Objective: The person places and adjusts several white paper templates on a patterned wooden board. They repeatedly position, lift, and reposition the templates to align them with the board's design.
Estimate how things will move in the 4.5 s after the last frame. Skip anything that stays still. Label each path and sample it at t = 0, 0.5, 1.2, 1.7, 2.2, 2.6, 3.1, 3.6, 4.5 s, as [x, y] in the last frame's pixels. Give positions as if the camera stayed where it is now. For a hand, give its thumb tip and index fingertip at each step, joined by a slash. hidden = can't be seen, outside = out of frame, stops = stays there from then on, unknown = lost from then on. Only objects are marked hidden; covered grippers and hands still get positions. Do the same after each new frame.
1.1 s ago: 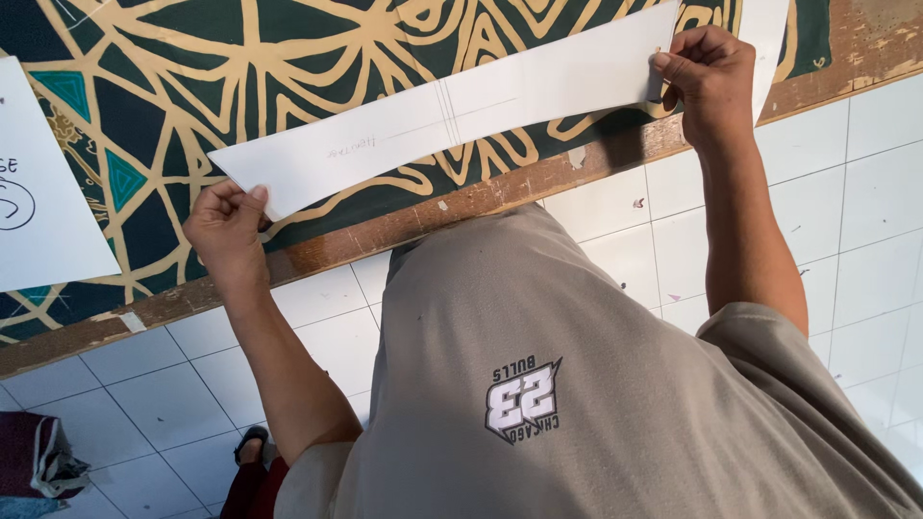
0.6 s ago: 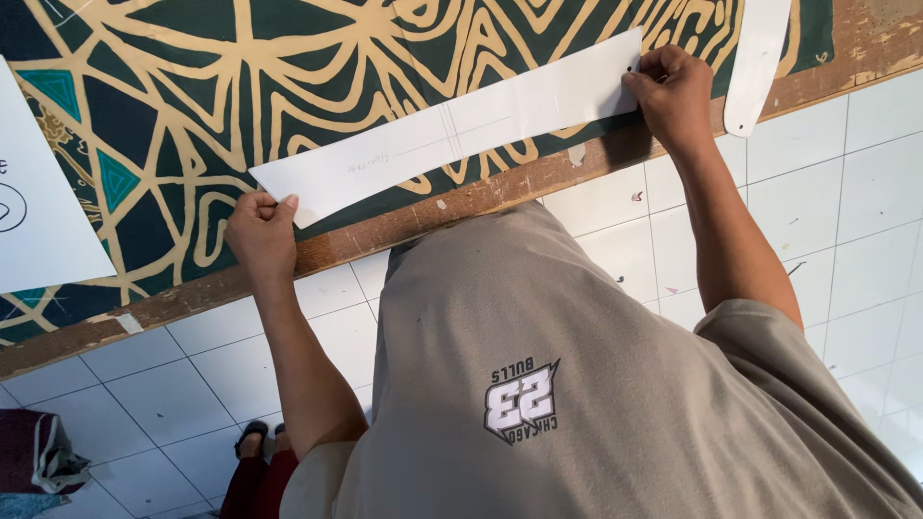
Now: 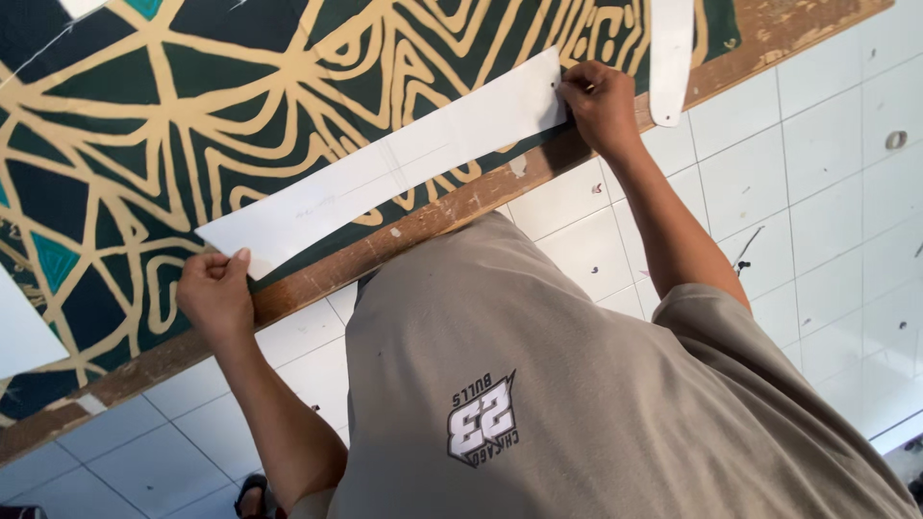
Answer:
small white tailor's chalk: hidden hidden hidden hidden hidden hidden [252, 226] [214, 225] [212, 236]
left hand: [246, 254]/[232, 264] [241, 254]/[229, 262] [246, 247]/[231, 258] [246, 244]/[234, 257] [247, 269]/[229, 260] [241, 265]/[229, 256] [258, 280]/[251, 264] [270, 283]/[263, 262] [195, 224]/[203, 221]
right hand: [562, 88]/[565, 85] [568, 91]/[566, 85] [566, 103]/[564, 93] [569, 102]/[566, 90] [566, 101]/[566, 92] [565, 83]/[564, 79] [248, 236]/[250, 225] [220, 233]/[216, 217] [218, 240]/[219, 231]

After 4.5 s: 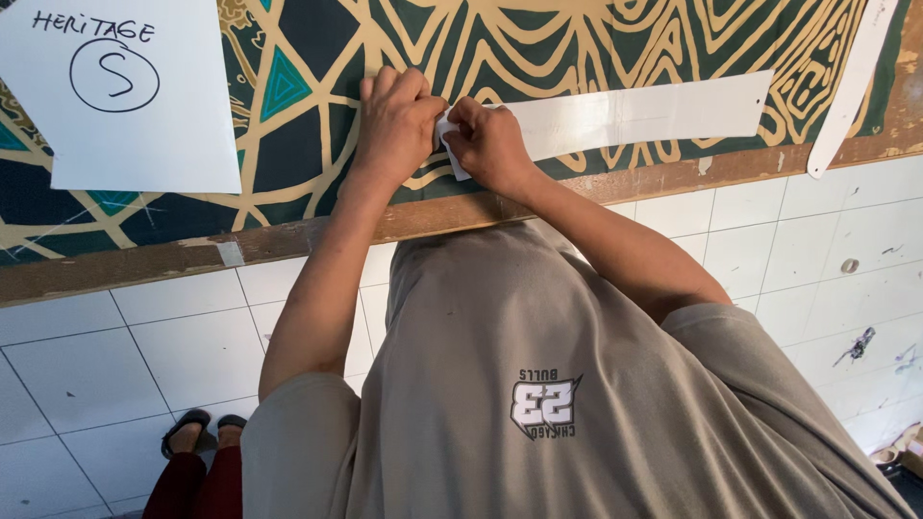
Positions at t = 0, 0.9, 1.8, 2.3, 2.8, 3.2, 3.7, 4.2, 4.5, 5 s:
small white tailor's chalk: [446, 127] [468, 183] [637, 140] [633, 143] [717, 140] [764, 130] [822, 117] [775, 82] [781, 63] [782, 155]
left hand: [431, 109]/[442, 109] [453, 140]/[463, 124] [444, 153]/[492, 138] [612, 137]/[642, 107] [602, 137]/[644, 116] [697, 135]/[733, 111] [700, 139]/[732, 116] [720, 126]/[742, 112] [716, 127]/[750, 108] [715, 132]/[746, 107]
right hand: [449, 132]/[455, 123] [486, 190]/[475, 176] [643, 148]/[639, 135] [646, 163]/[639, 144] [723, 155]/[722, 131] [735, 151]/[734, 133] [821, 126]/[827, 116] [775, 86]/[784, 80] [779, 70]/[787, 62] [787, 159]/[780, 147]

